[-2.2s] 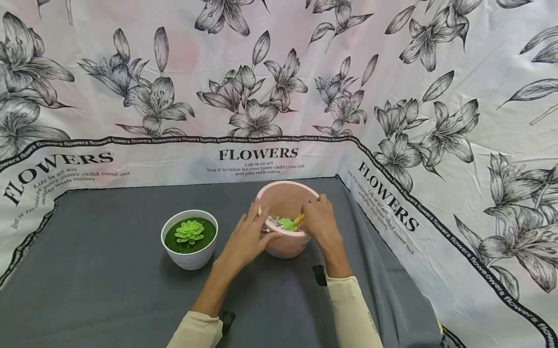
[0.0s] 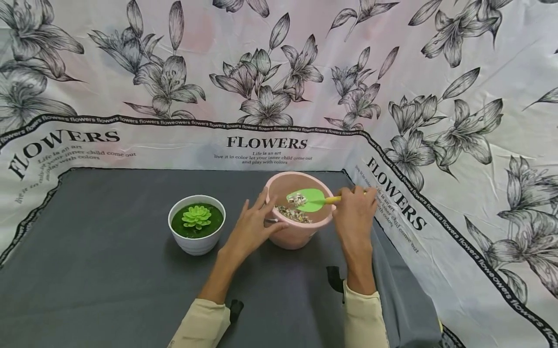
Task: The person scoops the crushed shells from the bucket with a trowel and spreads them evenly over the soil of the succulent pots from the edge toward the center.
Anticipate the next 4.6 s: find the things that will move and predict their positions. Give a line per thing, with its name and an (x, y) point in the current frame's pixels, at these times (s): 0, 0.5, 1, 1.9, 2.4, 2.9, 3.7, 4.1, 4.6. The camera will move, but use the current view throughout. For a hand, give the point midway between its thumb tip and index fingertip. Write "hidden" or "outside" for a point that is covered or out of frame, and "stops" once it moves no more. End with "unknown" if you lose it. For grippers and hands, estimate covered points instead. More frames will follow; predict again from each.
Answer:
green trowel with yellow handle: (324, 200) (325, 197) (288, 204) (234, 211) (219, 210) (209, 212) (211, 210) (243, 196) (319, 193)
left hand: (286, 209) (277, 209) (233, 214) (195, 220) (190, 219) (186, 222) (192, 230) (192, 232) (199, 222)
right hand: (343, 199) (344, 194) (309, 199) (250, 203) (234, 201) (224, 203) (226, 201) (261, 189) (331, 189)

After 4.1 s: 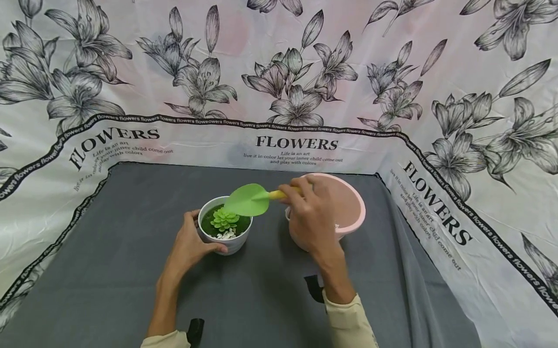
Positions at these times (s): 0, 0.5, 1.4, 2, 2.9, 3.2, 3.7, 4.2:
green trowel with yellow handle: (269, 196) (347, 197) (338, 212) (330, 211) (345, 206) (347, 206) (343, 205) (326, 205)
left hand: (219, 227) (226, 219) (313, 217) (311, 215) (309, 216) (308, 215) (300, 211) (279, 208)
right hand: (286, 190) (361, 193) (350, 214) (340, 207) (364, 204) (366, 203) (365, 203) (349, 203)

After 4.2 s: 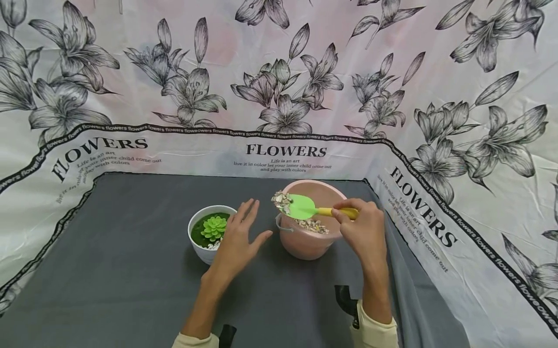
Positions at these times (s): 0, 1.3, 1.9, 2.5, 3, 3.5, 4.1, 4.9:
green trowel with yellow handle: (316, 211) (250, 224) (233, 223) (229, 220) (241, 213) (269, 205) (332, 196) (328, 217)
left hand: (270, 215) (210, 227) (208, 230) (207, 236) (208, 236) (210, 241) (229, 214) (299, 214)
right hand: (338, 208) (268, 217) (247, 217) (245, 216) (258, 210) (288, 206) (345, 195) (339, 217)

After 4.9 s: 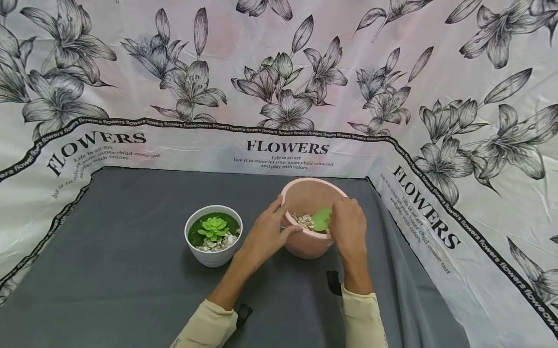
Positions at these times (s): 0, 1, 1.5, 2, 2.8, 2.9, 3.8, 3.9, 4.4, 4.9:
green trowel with yellow handle: (330, 217) (320, 215) (327, 211) (338, 210) (332, 209) (331, 210) (310, 210) (304, 210) (284, 214) (254, 225)
left hand: (300, 213) (300, 215) (298, 214) (296, 214) (284, 210) (281, 210) (236, 216) (233, 218) (218, 226) (208, 227)
right hand: (341, 217) (336, 205) (351, 202) (363, 203) (359, 203) (358, 203) (338, 204) (334, 205) (311, 207) (278, 216)

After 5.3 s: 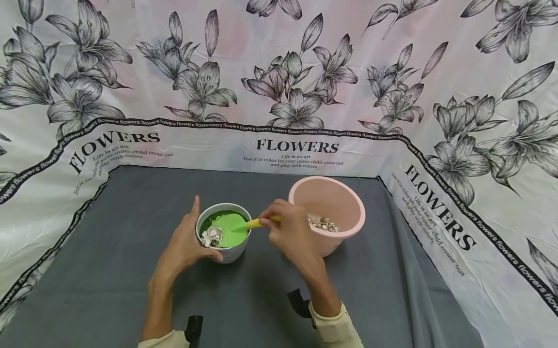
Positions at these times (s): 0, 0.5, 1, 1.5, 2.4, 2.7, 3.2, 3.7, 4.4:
green trowel with yellow handle: (247, 225) (236, 219) (244, 214) (301, 192) (336, 219) (330, 220) (330, 213) (332, 212) (344, 208)
left hand: (216, 225) (216, 232) (214, 234) (220, 219) (309, 216) stops
right hand: (265, 220) (252, 220) (262, 215) (320, 196) (348, 217) (345, 215) (346, 215) (356, 204) (370, 203)

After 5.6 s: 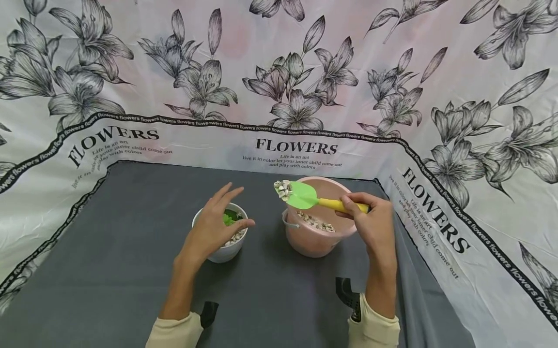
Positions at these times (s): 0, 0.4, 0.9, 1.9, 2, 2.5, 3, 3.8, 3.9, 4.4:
green trowel with yellow handle: (317, 201) (315, 201) (307, 204) (248, 223) (247, 223) (240, 222) (240, 216) (334, 195) (337, 201) (335, 216)
left hand: (254, 205) (252, 207) (236, 212) (215, 226) (213, 227) (211, 227) (211, 229) (240, 216) (256, 211) (306, 214)
right hand: (346, 197) (343, 199) (334, 201) (269, 214) (267, 214) (257, 218) (257, 219) (350, 196) (351, 199) (345, 216)

